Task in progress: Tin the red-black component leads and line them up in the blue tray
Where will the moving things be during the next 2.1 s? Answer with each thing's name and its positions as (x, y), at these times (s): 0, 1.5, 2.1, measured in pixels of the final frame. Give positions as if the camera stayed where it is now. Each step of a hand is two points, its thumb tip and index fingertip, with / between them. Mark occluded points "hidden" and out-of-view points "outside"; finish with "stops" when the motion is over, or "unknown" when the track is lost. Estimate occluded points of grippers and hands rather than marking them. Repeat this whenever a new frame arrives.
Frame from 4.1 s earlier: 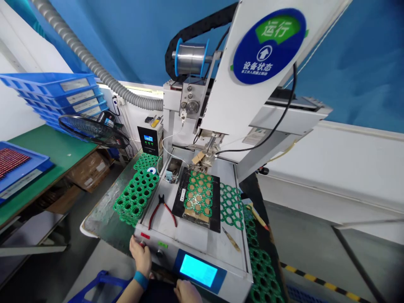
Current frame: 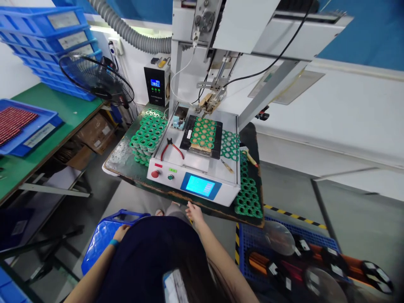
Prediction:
right hand: (187, 202)/(186, 205) (194, 193)/(192, 196) (183, 213)/(184, 214)

